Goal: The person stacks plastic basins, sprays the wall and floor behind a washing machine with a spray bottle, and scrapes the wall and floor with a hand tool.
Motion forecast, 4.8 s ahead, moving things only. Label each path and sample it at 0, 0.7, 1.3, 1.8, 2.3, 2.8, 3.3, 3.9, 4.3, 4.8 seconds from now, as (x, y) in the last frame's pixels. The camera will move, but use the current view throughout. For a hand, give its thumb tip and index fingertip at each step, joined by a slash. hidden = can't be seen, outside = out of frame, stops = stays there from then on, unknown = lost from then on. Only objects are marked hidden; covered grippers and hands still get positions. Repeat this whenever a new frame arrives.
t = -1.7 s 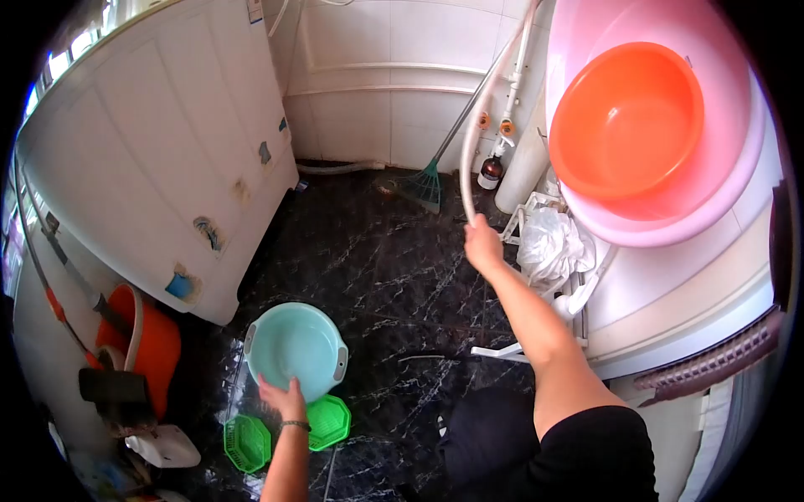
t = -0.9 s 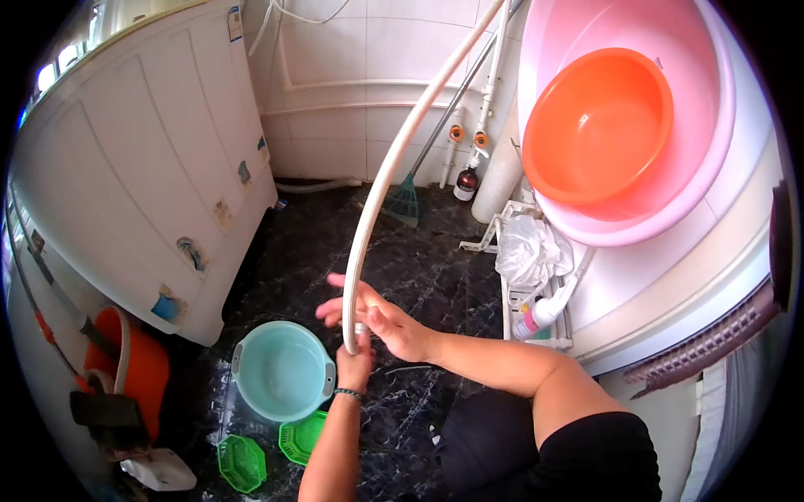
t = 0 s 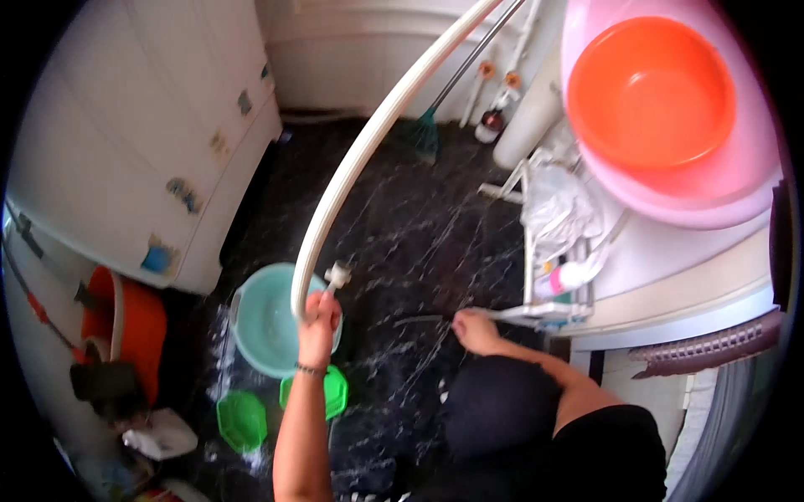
white water hose: (354, 157) (436, 64) (395, 35) (368, 34) (387, 36) (378, 5) outside (431, 65) (400, 27) (443, 73)
left hand: (327, 294)/(331, 313) (349, 243)/(359, 260) (389, 185)/(404, 204) (393, 169)/(408, 188) (366, 188)/(372, 205) (371, 146)/(386, 165) (421, 103)/(425, 131) (358, 225)/(360, 248) (327, 198)/(339, 208) (341, 249)/(345, 268)

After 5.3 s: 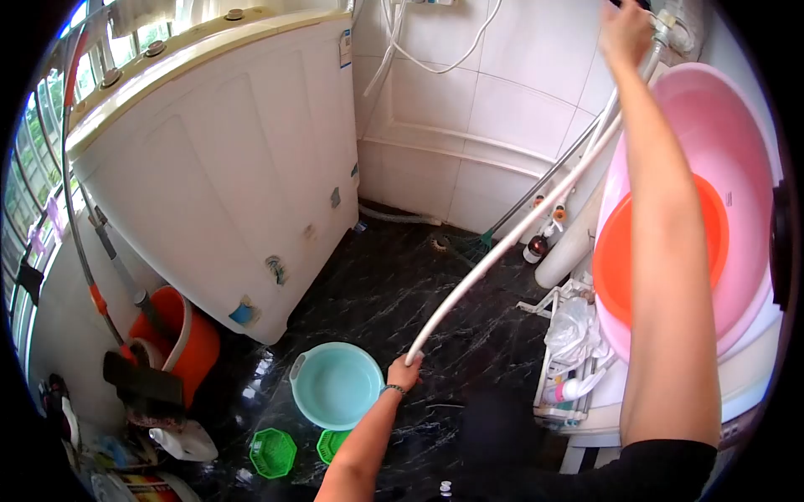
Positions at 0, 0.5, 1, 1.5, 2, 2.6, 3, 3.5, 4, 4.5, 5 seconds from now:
white water hose: (515, 236) (515, 293) (590, 267) (478, 267) stops
green plastic basket: (273, 453) (273, 453) (273, 453) (273, 453) (269, 448) (251, 449) (233, 330) (371, 309) (346, 312) (229, 441) (243, 460)
green plastic basket: (332, 446) (332, 446) (332, 446) (332, 446) (332, 446) (326, 443) (430, 289) (451, 329) (440, 329) (293, 398) (295, 456)
left hand: (420, 357)/(419, 360) (388, 356)/(383, 350) (377, 362)/(371, 340) (302, 422)/(300, 417) (287, 460)/(283, 461) (256, 466)/(252, 456) (220, 361)/(201, 344) (344, 331)/(351, 303) (326, 330)/(301, 315) (232, 461)/(226, 454) (251, 478)/(232, 478)
right hand: (615, 10)/outside (425, 358)/(439, 345) (510, 344)/(512, 343) (465, 411)/(463, 403) (449, 409)/(440, 400) (351, 441)/(344, 438) (477, 289)/(461, 279) (482, 329)/(473, 324) (460, 336)/(457, 324) (321, 376)/(309, 371) (301, 432)/(295, 430)

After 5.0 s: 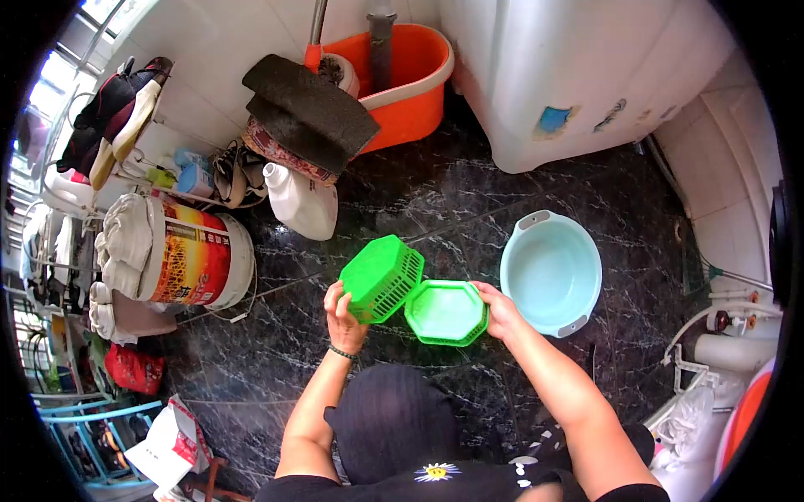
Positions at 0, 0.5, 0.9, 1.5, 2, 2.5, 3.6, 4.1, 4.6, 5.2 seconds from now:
light blue plastic basin: (550, 274) (550, 274) (550, 274) (550, 274) (635, 258) (653, 310) hidden hidden hidden hidden
green plastic basket: (382, 279) (432, 307) (428, 320) (443, 314) (418, 294) stops
green plastic basket: (446, 312) (439, 332) hidden hidden hidden hidden hidden hidden hidden hidden
left hand: (367, 304)/(349, 294) (402, 338)/(406, 323) (412, 359)/(412, 334) (448, 353)/(458, 327) (378, 300)/(359, 270) (606, 332)/(627, 325) (577, 424)/(611, 413) (581, 421)/(615, 410) (585, 416)/(618, 404) (590, 410)/(623, 398)
right hand: (476, 290)/(468, 283) (466, 270)/(448, 279) (454, 277)/(445, 287) (564, 310)/(573, 281) (668, 263)/(668, 266) (687, 310)/(682, 305) unknown

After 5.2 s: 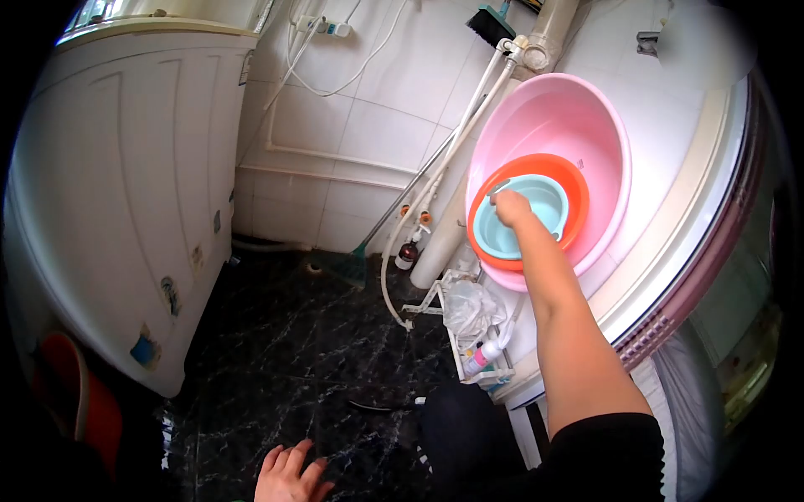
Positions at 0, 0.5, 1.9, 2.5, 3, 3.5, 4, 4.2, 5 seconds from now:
thin black cleaning brush: (381, 407) (381, 407) (381, 407) (381, 407) (381, 407) (325, 266) (493, 434) (513, 406) (373, 265)
left hand: (326, 484)/(323, 459) (324, 459)/(320, 437) (337, 455)/(330, 433) (309, 468)/(303, 449) (298, 464)/(293, 444) (301, 429)/(301, 408) (348, 415)/(349, 402) (348, 410)/(349, 398) (76, 249)/(51, 218)
right hand: (497, 207)/(496, 204) (485, 195)/(481, 196) (385, 353)/(378, 343) (422, 395)/(423, 394) (398, 409)/(397, 400) (357, 301)/(357, 284) (504, 449)/(495, 439) (513, 415)/(510, 410) (384, 294)/(379, 293)

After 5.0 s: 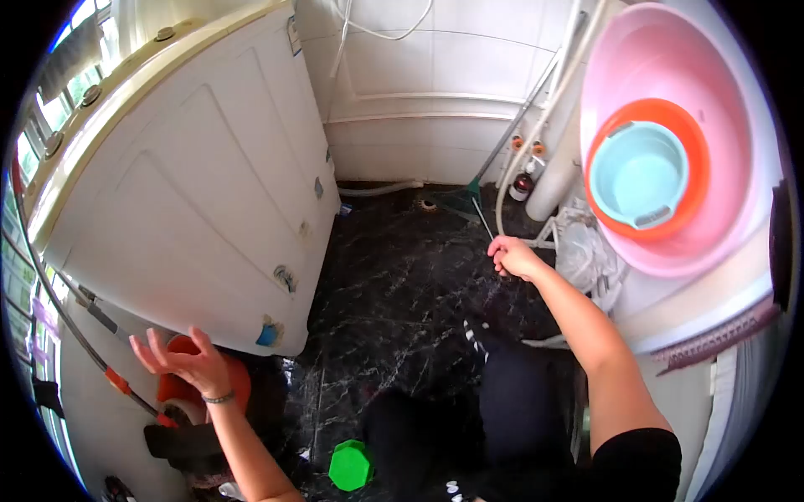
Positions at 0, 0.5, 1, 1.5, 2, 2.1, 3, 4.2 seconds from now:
thin black cleaning brush: (486, 226) (391, 148) (376, 162) (359, 166) (364, 148) (403, 163) hidden hidden
left hand: (187, 325)/(153, 324) (174, 300)/(140, 312) (168, 294)/(142, 293) (161, 315)/(140, 314) (158, 317)/(142, 315) (155, 323)/(140, 322) (160, 310)/(132, 336) (163, 322)/(138, 327)
right hand: (498, 257)/(492, 255) (405, 154)/(397, 150) (388, 169)/(386, 167) (373, 174)/(375, 175) (376, 150)/(374, 147) (406, 159)/(403, 156) (473, 160)/(474, 159) (362, 170)/(362, 170)

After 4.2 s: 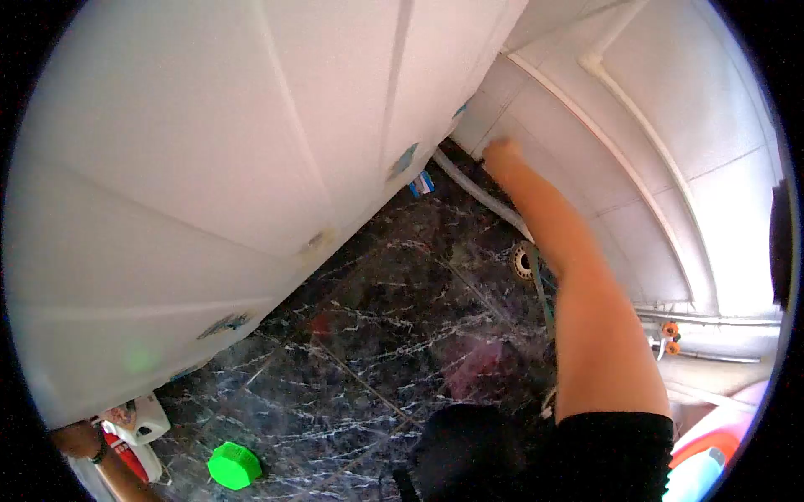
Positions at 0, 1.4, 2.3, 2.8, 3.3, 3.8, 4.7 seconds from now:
thin black cleaning brush: hidden (505, 118) (378, 432) (222, 438) (243, 440) (238, 434) (329, 418)
white spray bottle with pink label: hidden hidden outside outside outside outside (532, 392)
right hand: (490, 157)/(489, 155) (540, 140)/(543, 142) (420, 457)/(417, 445) outside outside outside (545, 358)/(550, 349)

